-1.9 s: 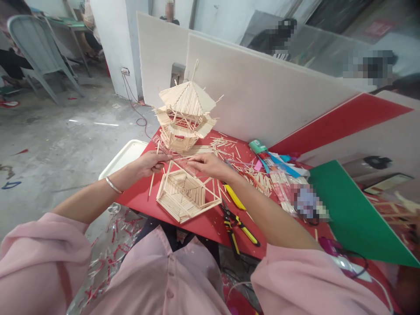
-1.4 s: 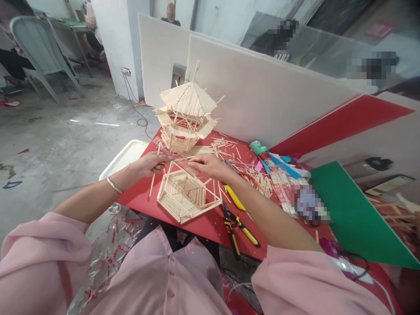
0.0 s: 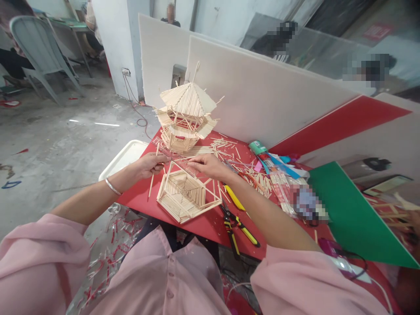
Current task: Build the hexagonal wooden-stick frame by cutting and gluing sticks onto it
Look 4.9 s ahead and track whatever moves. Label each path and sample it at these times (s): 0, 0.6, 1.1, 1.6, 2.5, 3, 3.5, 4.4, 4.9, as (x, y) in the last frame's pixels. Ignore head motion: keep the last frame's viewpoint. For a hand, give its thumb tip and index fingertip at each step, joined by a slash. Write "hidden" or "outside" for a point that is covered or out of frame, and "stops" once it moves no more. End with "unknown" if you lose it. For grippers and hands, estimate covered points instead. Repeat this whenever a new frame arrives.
clear plastic ruler: (185, 158) (185, 158) (192, 166) (216, 199) (218, 208) stops
long wooden stick: (154, 170) (155, 169) (165, 158) (157, 197) (171, 198) stops
left hand: (172, 160)/(167, 160) (172, 158)/(168, 159) (190, 166)/(189, 166) (185, 186)/(183, 191) (189, 186)/(195, 185) (189, 186)/(195, 184) (191, 188)/(195, 183) stops
right hand: (187, 164)/(185, 167) (189, 164)/(186, 166) (203, 149)/(197, 145) (245, 213)/(244, 209) (236, 217)/(232, 213) stops

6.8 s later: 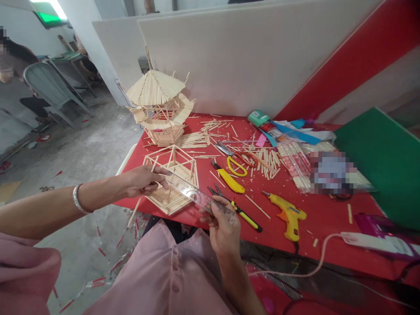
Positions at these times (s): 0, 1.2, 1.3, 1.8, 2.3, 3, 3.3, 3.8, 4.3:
clear plastic ruler: (196, 196) (197, 201) (197, 201) (216, 175) hidden hidden hidden hidden hidden
long wooden stick: (142, 192) (140, 181) (140, 179) (127, 157) (126, 162) (124, 168) (124, 168) (123, 169) (108, 161)
left hand: (164, 180)/(169, 175) (167, 176)/(173, 173) (167, 172)/(174, 170) (148, 152)/(151, 152) unknown
right hand: (212, 202)/(214, 198) (220, 225)/(215, 207) (219, 225)/(214, 208) (221, 177)/(222, 173) (169, 170)/(167, 169) (169, 174)/(171, 173) (169, 174)/(172, 174) (174, 169)/(170, 167) (188, 180)/(180, 175)

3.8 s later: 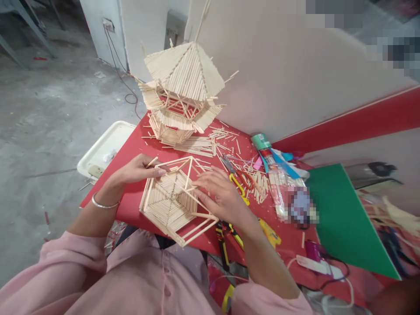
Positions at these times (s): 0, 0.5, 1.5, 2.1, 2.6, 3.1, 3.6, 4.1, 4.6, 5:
clear plastic ruler: hidden hidden (223, 177) (219, 198) (259, 172) (150, 159) (163, 181) (161, 178) stops
long wooden stick: (121, 174) (114, 174) (131, 175) hidden hidden hidden hidden hidden hidden hidden
left hand: (165, 173)/(168, 175) (131, 152)/(133, 165) (161, 173)/(158, 170) (163, 165)/(154, 168) (189, 136)/(184, 137) (157, 168)/(155, 169) (147, 170)/(152, 175) (147, 169)/(150, 173) (149, 170)/(151, 177) (149, 171)/(149, 179)
right hand: (196, 191)/(191, 187) (226, 221)/(219, 215) (227, 175)/(223, 175) (223, 207)/(229, 208) (318, 183)/(307, 174) (205, 201)/(201, 189) (179, 213)/(181, 204) (180, 208)/(180, 199) stops

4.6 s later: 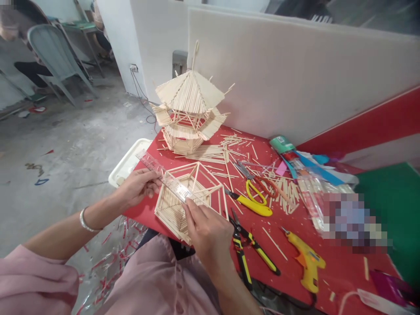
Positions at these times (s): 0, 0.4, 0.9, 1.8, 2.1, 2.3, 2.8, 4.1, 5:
clear plastic ruler: (171, 181) (170, 182) (172, 182) (170, 181) (168, 170) (175, 168) stops
left hand: (160, 175)/(161, 180) (161, 176)/(160, 182) (161, 165)/(162, 171) (160, 164)/(161, 166) (162, 155)/(162, 159) (167, 151)/(167, 156) (171, 157)/(168, 162) (167, 166)/(162, 172) (167, 168)/(161, 172)
right hand: (187, 206)/(186, 199) (187, 207)/(185, 200) (188, 206)/(185, 199) (188, 207)/(186, 198) (192, 192)/(193, 186) (193, 179)/(193, 181) (196, 178)/(192, 180) stops

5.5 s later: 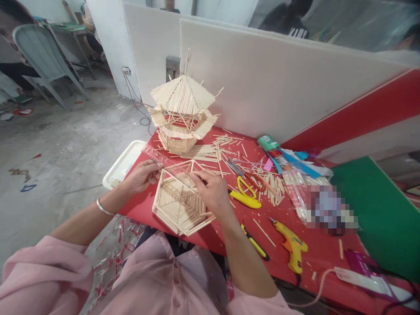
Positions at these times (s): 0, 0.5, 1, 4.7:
left hand: (164, 166)/(158, 170) (164, 165)/(158, 170) (165, 165)/(158, 171) (160, 187)/(165, 191)
right hand: (192, 174)/(188, 175) (192, 174)/(187, 175) (191, 175)/(187, 175) (227, 182)/(220, 179)

